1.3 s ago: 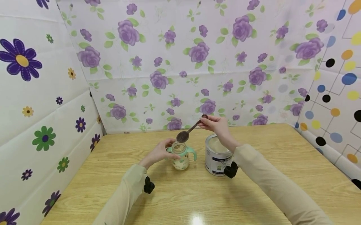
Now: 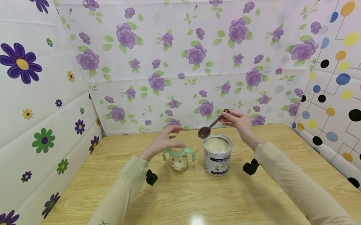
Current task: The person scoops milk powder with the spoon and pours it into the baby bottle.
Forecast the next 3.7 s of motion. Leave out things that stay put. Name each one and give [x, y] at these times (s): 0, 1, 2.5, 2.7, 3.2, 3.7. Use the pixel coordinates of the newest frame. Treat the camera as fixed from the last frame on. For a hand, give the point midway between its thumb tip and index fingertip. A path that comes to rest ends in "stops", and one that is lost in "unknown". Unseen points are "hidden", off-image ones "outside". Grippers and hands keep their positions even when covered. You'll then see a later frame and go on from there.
dark brown spoon: [214, 124] [224, 126] [224, 133] [224, 134] [222, 138] [222, 141]
left hand: [181, 136] [201, 139] [210, 144] stops
right hand: [221, 114] [229, 116] [223, 121] [222, 123] [220, 128] [220, 131]

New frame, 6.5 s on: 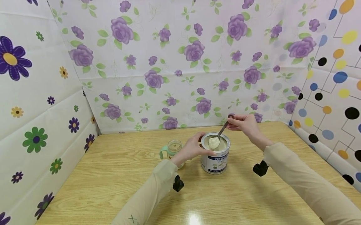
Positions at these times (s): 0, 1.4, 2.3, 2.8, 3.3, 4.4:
dark brown spoon: [222, 131] [224, 129] [219, 124] [208, 122] [200, 124] [185, 129]
left hand: [208, 143] [201, 136] [183, 132] [174, 135] [170, 140] [172, 147]
right hand: [227, 120] [228, 118] [224, 114] [214, 112] [207, 113] [191, 118]

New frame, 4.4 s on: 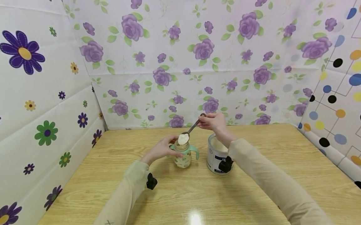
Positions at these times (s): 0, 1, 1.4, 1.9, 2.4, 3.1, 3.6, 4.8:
dark brown spoon: [192, 128] [187, 134] [187, 135] [188, 137] [189, 137] [190, 132] [197, 126] [224, 120]
left hand: [179, 146] [180, 146] [180, 146] [180, 147] [180, 147] [180, 147] [179, 144] [199, 133]
right hand: [198, 117] [190, 123] [189, 126] [191, 129] [192, 129] [198, 123] [207, 118] [233, 112]

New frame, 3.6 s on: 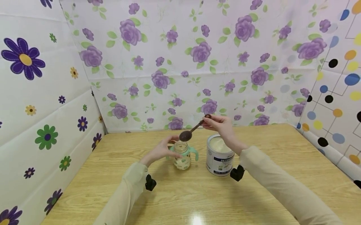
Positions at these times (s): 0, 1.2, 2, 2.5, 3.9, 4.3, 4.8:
dark brown spoon: [196, 128] [222, 121] [228, 127] [225, 132] [220, 136] [217, 140] [217, 144]
left hand: [178, 145] [197, 134] [206, 141] [210, 143] stops
right hand: [205, 119] [230, 113] [232, 119] [229, 123] [222, 128] [218, 132] [217, 135]

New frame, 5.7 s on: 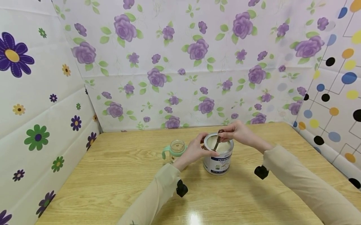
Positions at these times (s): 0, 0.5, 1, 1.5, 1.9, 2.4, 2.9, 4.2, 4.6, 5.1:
dark brown spoon: [217, 144] [219, 143] [221, 142] [224, 140] [227, 134] [227, 131] [227, 131] [229, 130] stops
left hand: [209, 142] [210, 143] [210, 142] [209, 142] [209, 143] [210, 142] [210, 142] [208, 138] [204, 135] [195, 132]
right hand: [216, 134] [218, 133] [220, 132] [226, 129] [232, 125] [233, 122] [234, 122] [236, 121] [235, 120] [235, 118]

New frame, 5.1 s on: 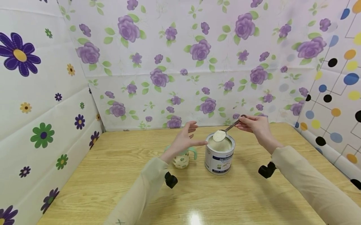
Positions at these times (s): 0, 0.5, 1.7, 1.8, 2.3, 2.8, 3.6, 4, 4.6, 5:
dark brown spoon: [230, 128] [224, 125] [205, 123] [204, 123] [195, 126] [193, 127] [189, 130] [187, 132] [186, 136] [187, 137]
left hand: [197, 131] [186, 131] [175, 140] [175, 142] [176, 145] stops

